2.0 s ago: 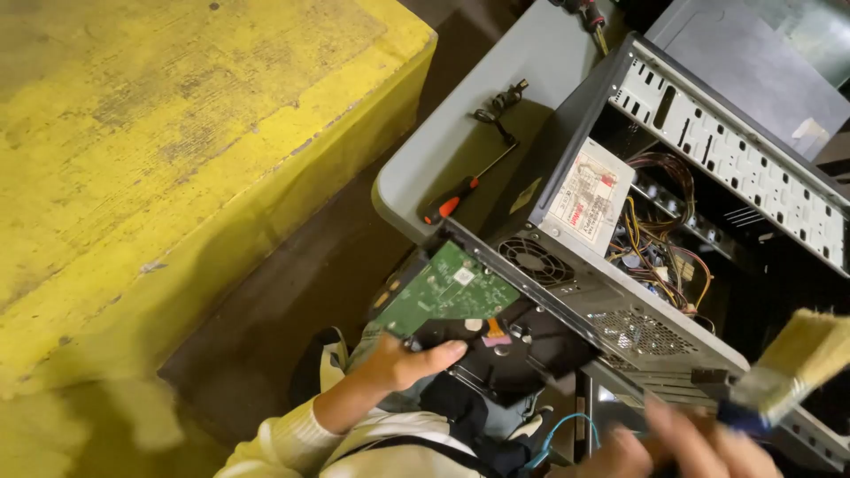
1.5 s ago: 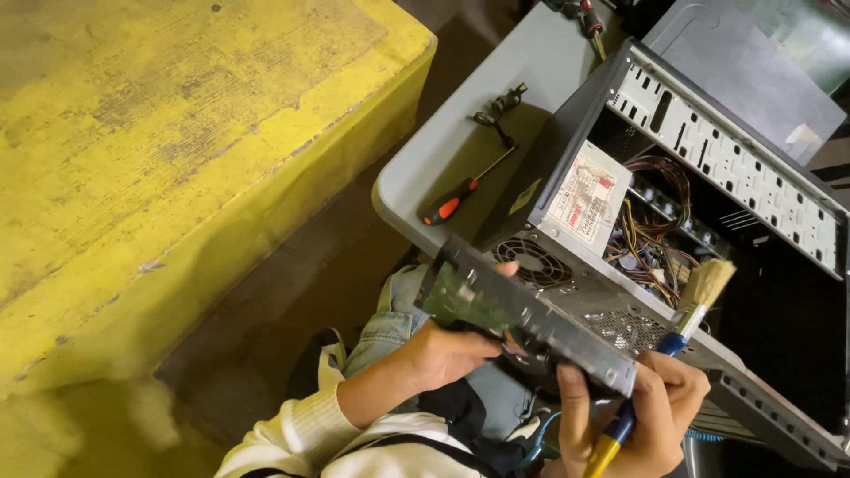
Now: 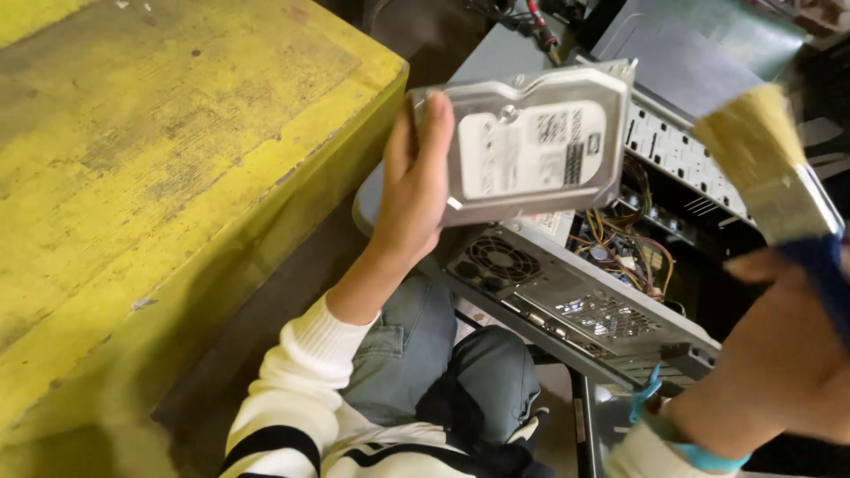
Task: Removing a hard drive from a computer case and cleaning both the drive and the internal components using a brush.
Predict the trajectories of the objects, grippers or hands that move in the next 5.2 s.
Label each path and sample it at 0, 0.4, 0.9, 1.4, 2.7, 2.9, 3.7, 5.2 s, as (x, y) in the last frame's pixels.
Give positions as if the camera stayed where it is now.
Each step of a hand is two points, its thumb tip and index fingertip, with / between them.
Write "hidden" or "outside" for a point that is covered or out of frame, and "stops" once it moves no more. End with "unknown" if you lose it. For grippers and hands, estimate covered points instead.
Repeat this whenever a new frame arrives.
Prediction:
silver hard drive: (521, 146) (596, 151) (619, 150) (619, 147) (604, 147) (606, 164) (655, 116) (652, 140)
blue and yellow paintbrush: (813, 259) (784, 196) (765, 151) (791, 167) (814, 192) (785, 200) (825, 154) (747, 196)
left hand: (438, 109)/(434, 95) (544, 97)/(554, 104) (579, 98)/(581, 111) (580, 110)/(579, 118) (569, 117)/(565, 122) (572, 121)/(551, 108) (661, 33)/(605, 54) (665, 60)/(623, 66)
right hand: (839, 245)/(770, 277) (756, 185)/(782, 175) (743, 145)/(747, 155) (774, 142)/(761, 155) (800, 168)/(776, 186) (749, 188)/(742, 188) (814, 148)/(797, 140) (730, 191)/(718, 192)

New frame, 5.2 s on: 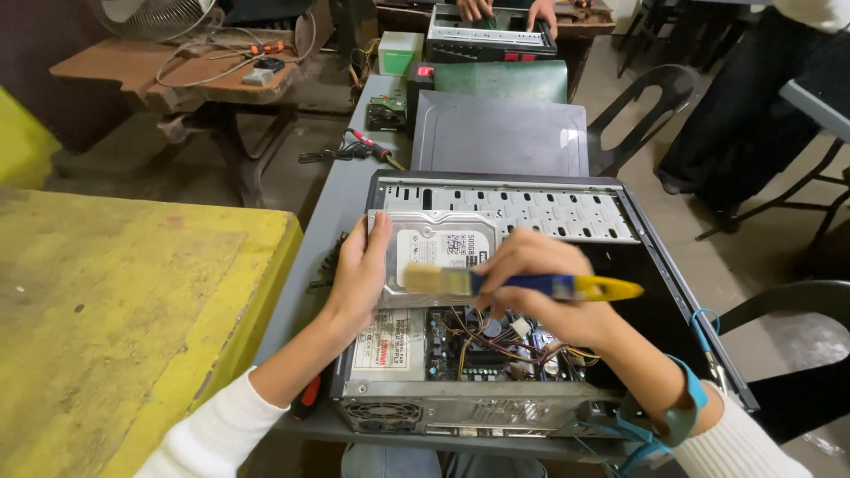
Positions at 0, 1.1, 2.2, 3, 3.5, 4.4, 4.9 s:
silver hard drive: (436, 258) (427, 244) (413, 225) (415, 228) (423, 251) stops
blue and yellow paintbrush: (521, 284) (557, 325) (475, 331) (647, 228) (654, 257) (652, 231) (622, 227)
left hand: (389, 208)/(384, 206) (372, 213)/(376, 233) (352, 214)/(379, 225) (351, 206)/(390, 209) (365, 210)/(392, 217) (367, 212)/(397, 224) (375, 213)/(392, 220)
right hand: (504, 287)/(498, 290) (531, 317)/(518, 329) (482, 335)/(470, 339) (637, 234)/(618, 226) (652, 251)/(648, 273) (655, 240)/(634, 232) (627, 241)/(612, 235)

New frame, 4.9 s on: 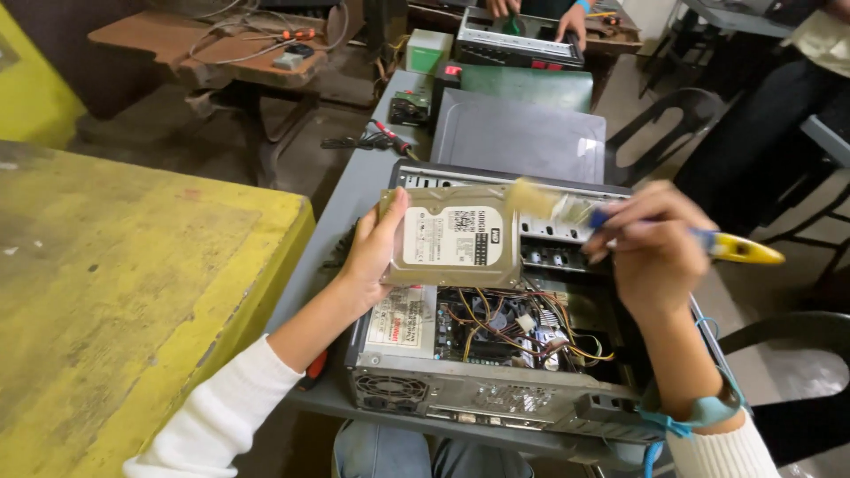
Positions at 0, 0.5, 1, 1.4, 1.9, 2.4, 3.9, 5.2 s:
silver hard drive: (449, 236) (450, 235) (451, 232) (454, 225) (526, 189) (512, 253) (428, 222) (429, 225)
blue and yellow paintbrush: (640, 224) (666, 258) (652, 219) (593, 258) (608, 262) (598, 273) (560, 279) (586, 276)
left hand: (404, 194)/(417, 204) (404, 193)/(414, 203) (403, 192)/(411, 203) (409, 176)/(406, 188) (470, 168)/(473, 176) (515, 220)/(503, 228) (408, 213)/(412, 220) (406, 212)/(409, 219)
right hand: (644, 239)/(630, 231) (659, 254)/(641, 265) (645, 233)/(630, 232) (574, 221)/(555, 220) (594, 193)/(596, 247) (581, 197)/(578, 260) (569, 268)/(548, 287) (597, 271)/(573, 283)

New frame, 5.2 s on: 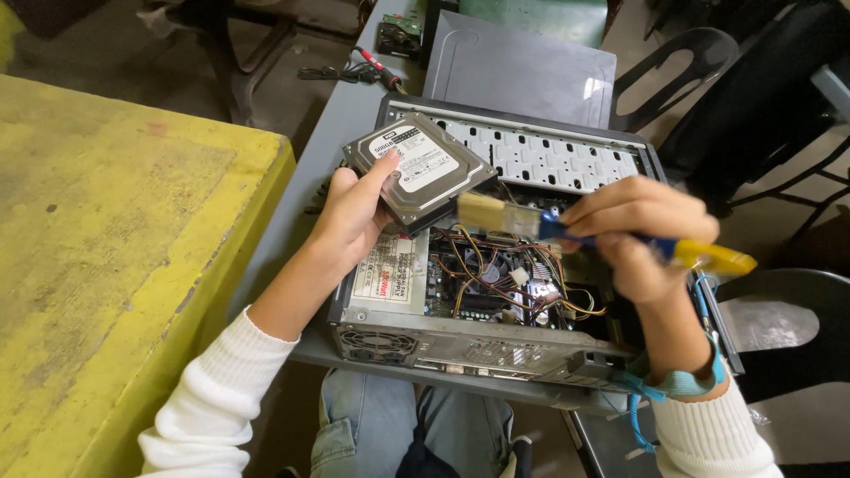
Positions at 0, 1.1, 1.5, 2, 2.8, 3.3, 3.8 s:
blue and yellow paintbrush: (598, 234) (576, 269) (568, 270) (581, 275) (560, 272) (571, 272) (582, 259)
left hand: (394, 154)/(397, 162) (401, 145)/(382, 168) (398, 146)/(380, 168) (396, 146)/(380, 168) (396, 147)/(379, 169) (395, 148)/(379, 170) (407, 150)/(386, 166)
right hand: (611, 228)/(581, 241) (577, 267)/(552, 284) (569, 269)/(545, 288) (580, 275)/(555, 291) (565, 274)/(540, 292) (571, 273)/(548, 290) (567, 248)/(551, 261)

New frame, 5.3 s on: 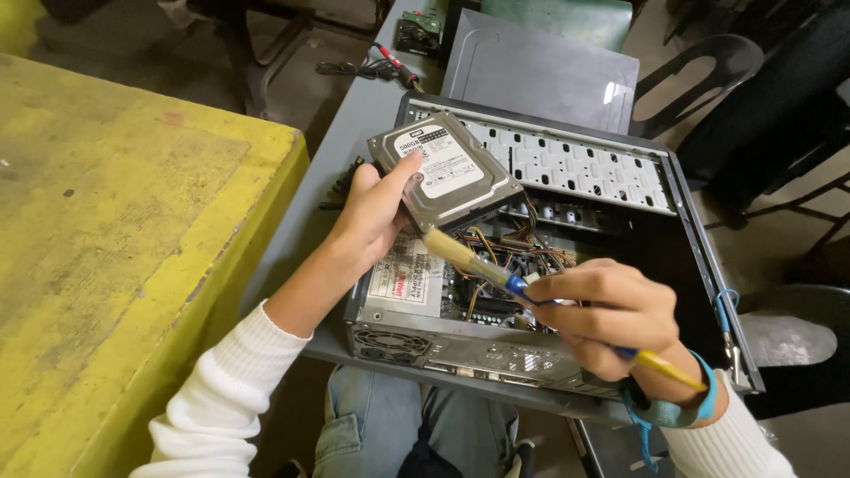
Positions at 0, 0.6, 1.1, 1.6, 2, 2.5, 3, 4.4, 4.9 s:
silver hard drive: (444, 170) (441, 170) (441, 171) (434, 170) (444, 176) (443, 177) (445, 180) (443, 179) (459, 190)
blue and yellow paintbrush: (558, 307) (593, 282) (652, 271) (617, 258) (601, 282) (584, 268) (610, 248) (570, 218) (571, 251)
left hand: (426, 143)/(404, 166) (416, 153)/(426, 159) (414, 154)/(433, 163) (411, 153)/(429, 159) (418, 156)/(430, 164) (418, 156)/(404, 163) (422, 157)/(406, 157) (442, 142)/(408, 113) (449, 163)/(439, 128)
right hand: (565, 317)/(537, 323) (613, 284)/(584, 286) (664, 251)/(631, 265) (631, 251)/(599, 252) (629, 289)/(600, 282) (626, 261)/(580, 241) (640, 216)/(600, 239) (582, 208)/(559, 225) (584, 220)/(564, 244)

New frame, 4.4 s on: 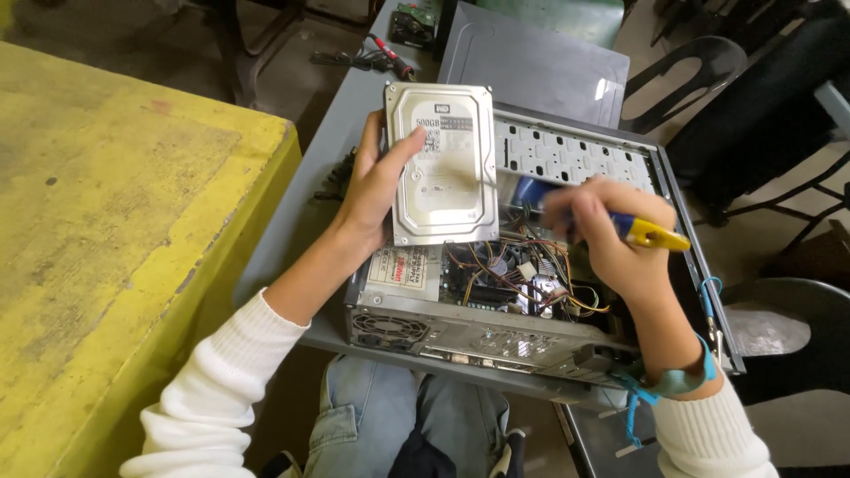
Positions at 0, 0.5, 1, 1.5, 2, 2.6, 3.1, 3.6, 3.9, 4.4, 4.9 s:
silver hard drive: (441, 165) (457, 175) (453, 173) (450, 177) (455, 177) (454, 177) (453, 180) (458, 182) (457, 180) (463, 179) (465, 184)
blue and yellow paintbrush: (564, 203) (565, 236) (558, 248) (584, 192) (556, 233) (555, 216) (585, 178) (614, 190) (618, 202) (578, 244) (637, 210)
left hand: (442, 126)/(407, 101) (448, 148)/(437, 115) (438, 147)/(428, 115) (447, 150)/(436, 123) (450, 147)/(439, 124) (427, 121)/(433, 113) (429, 129)/(428, 114) (433, 137)/(431, 114) (426, 133)/(438, 118) (431, 134)/(437, 114) (440, 145)/(446, 135)
right hand: (576, 193)/(553, 210) (577, 205)/(558, 230) (569, 219)/(550, 236) (594, 200)/(575, 204) (568, 212)/(550, 223) (566, 207)/(541, 209) (585, 189)/(567, 212) (641, 188)/(605, 217) (650, 193)/(608, 219) (593, 217)/(577, 252) (665, 185)/(619, 218)

